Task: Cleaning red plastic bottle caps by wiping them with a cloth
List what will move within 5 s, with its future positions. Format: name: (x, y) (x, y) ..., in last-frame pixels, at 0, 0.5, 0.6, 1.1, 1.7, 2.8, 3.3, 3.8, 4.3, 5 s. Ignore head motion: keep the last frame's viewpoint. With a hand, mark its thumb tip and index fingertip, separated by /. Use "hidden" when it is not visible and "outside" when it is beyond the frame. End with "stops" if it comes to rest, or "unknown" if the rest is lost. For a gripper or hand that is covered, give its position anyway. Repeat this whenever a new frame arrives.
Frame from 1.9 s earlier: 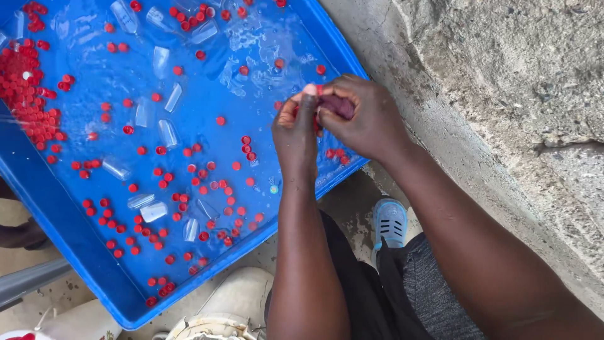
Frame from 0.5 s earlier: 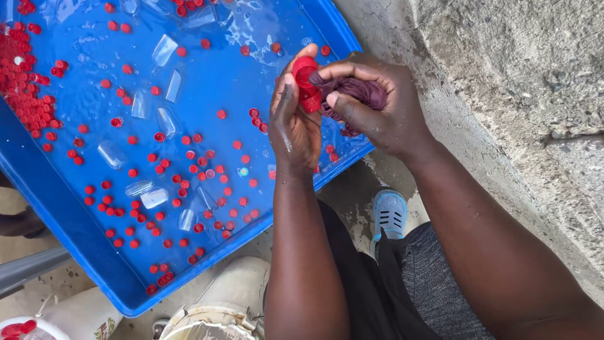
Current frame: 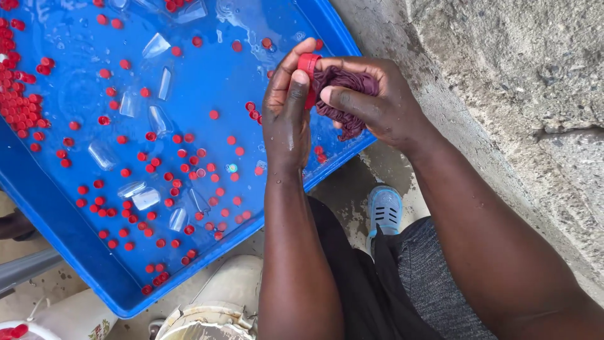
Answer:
purple cloth: (345, 93) (348, 96) (341, 102) (344, 85) (338, 92) (348, 84) (341, 87) (320, 109) (353, 97) (353, 92)
bunch of red bottle caps: (308, 77) (314, 76) (311, 74) (297, 90) (301, 87) (317, 81) (312, 88) (298, 89) (291, 87) (292, 90)
left hand: (300, 74)/(308, 44) (308, 72)/(318, 43) (307, 71)/(316, 44) (267, 69)/(305, 85) (277, 69)/(312, 60) (309, 68)/(317, 53) (304, 68)/(317, 51) (282, 70)/(287, 114) (259, 68)/(304, 63) (270, 70)/(306, 55)
right hand: (324, 91)/(310, 64) (348, 68)/(334, 69) (331, 85)/(321, 81) (325, 86)/(311, 67) (318, 95)/(307, 70) (320, 83)/(321, 79) (312, 92)/(311, 81) (312, 109)/(298, 78) (346, 74)/(333, 66) (342, 77)/(327, 60)

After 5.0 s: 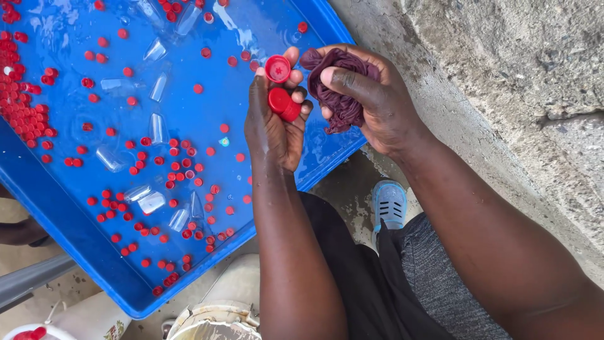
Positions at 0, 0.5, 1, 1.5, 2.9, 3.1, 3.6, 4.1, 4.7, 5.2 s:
purple cloth: (340, 90) (316, 98) (306, 102) (306, 109) (357, 78) (355, 77) (341, 89) (331, 98) (359, 65) (362, 56)
bunch of red bottle caps: (281, 91) (295, 91) (286, 86) (286, 93) (294, 90) (288, 89) (295, 88) (290, 84) (320, 92) (303, 91)
left hand: (258, 71)/(294, 54) (282, 74)/(303, 57) (277, 73)/(291, 67) (270, 75)/(292, 98) (263, 71)/(307, 53) (254, 73)/(297, 50) (261, 74)/(302, 58) (263, 75)/(290, 57) (311, 72)/(332, 60) (280, 68)/(315, 52)
right hand: (326, 75)/(313, 59) (310, 111)/(298, 66) (306, 112)/(290, 63) (305, 122)/(287, 76) (333, 72)/(322, 47) (330, 73)/(317, 57) (317, 98)/(303, 71) (309, 92)/(300, 85) (341, 65)/(337, 56) (336, 52)/(336, 27)

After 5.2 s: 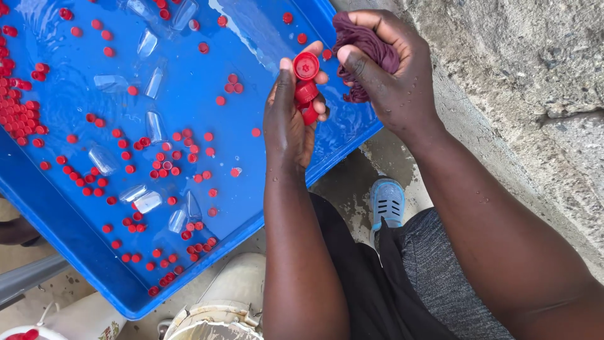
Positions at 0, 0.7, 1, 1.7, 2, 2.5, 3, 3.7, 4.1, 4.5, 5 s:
purple cloth: (368, 53) (337, 92) (346, 86) (346, 81) (329, 92) (339, 82) (344, 83) (385, 47) (378, 51) (366, 60) (351, 77)
bunch of red bottle caps: (306, 89) (309, 91) (315, 83) (318, 87) (304, 88) (288, 82) (278, 77) (325, 89) (324, 92) (330, 88) (303, 78)
red bottle cap: hidden hidden hidden hidden hidden (299, 103) (314, 86) (353, 47) (347, 53) (339, 78) (311, 68)
left hand: (283, 65)/(318, 49) (295, 66)/(318, 85) (303, 64)/(323, 55) (305, 63)/(330, 62) (291, 61)/(316, 71) (258, 64)/(289, 56) (248, 73)/(281, 55) (333, 78)/(334, 71) (323, 80)/(330, 70) (336, 83)/(338, 58) (314, 70)/(304, 51)
right hand: (341, 48)/(341, 22) (313, 93)/(309, 75) (320, 82)/(313, 78) (317, 89)/(313, 70) (312, 98)/(308, 61) (308, 87)/(311, 70) (317, 87)/(321, 66) (352, 42)/(359, 31) (344, 47)/(354, 36) (350, 71)/(348, 59) (331, 80)/(326, 53)

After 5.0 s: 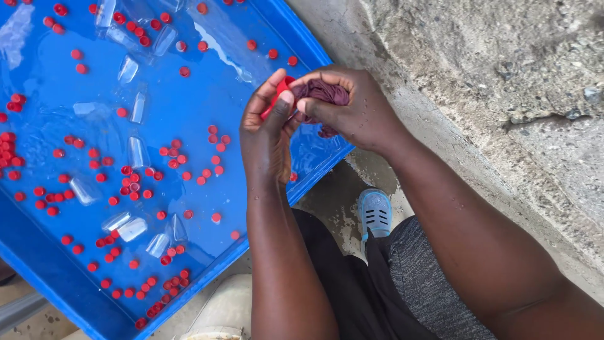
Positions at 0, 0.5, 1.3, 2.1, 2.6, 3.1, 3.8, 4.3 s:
purple cloth: (323, 96) (335, 78) (322, 104) (350, 98) (339, 96) (329, 103) (334, 95) (330, 99)
bunch of red bottle caps: (279, 98) (289, 100) (290, 105) (290, 95) stops
red bottle cap: (286, 89) (299, 93) hidden hidden hidden hidden hidden hidden
left hand: (289, 91)/(279, 73) (297, 97)/(293, 75) (280, 95)/(297, 88) (278, 97)/(286, 76) (309, 94)/(302, 75) (275, 88)/(293, 76) (294, 88)/(301, 75) (289, 88)/(294, 74)
right hand: (305, 100)/(298, 75) (322, 75)/(320, 67) (299, 119)/(294, 98) (323, 93)/(311, 85) (317, 73)/(329, 91) (305, 110)/(297, 91) (307, 96)/(307, 96) (302, 99)/(301, 101)

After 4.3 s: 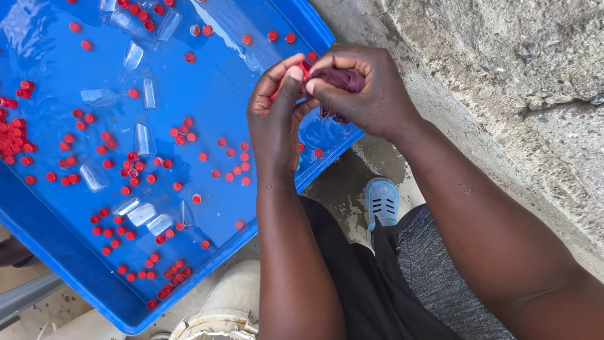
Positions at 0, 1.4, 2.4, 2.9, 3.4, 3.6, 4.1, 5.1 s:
purple cloth: (338, 83) (346, 131) (346, 114) (354, 109) (349, 99) (353, 100) (344, 105) (350, 107)
bunch of red bottle caps: (294, 81) (309, 117) (298, 114) (298, 110) (307, 107) (303, 108) (295, 112) (308, 106)
left hand: (296, 72)/(300, 58) (300, 106)/(305, 115) (305, 105)/(305, 92) (311, 104)/(306, 89) (301, 100)/(306, 79) (294, 100)/(298, 81) (303, 99)/(302, 81) (300, 101)/(311, 84)
right hand: (310, 84)/(308, 85) (317, 127)/(322, 120) (316, 113)/(317, 109) (325, 95)/(320, 98) (320, 95)/(314, 82) (324, 92)/(320, 84) (317, 98)/(313, 98) (322, 104)/(316, 99)

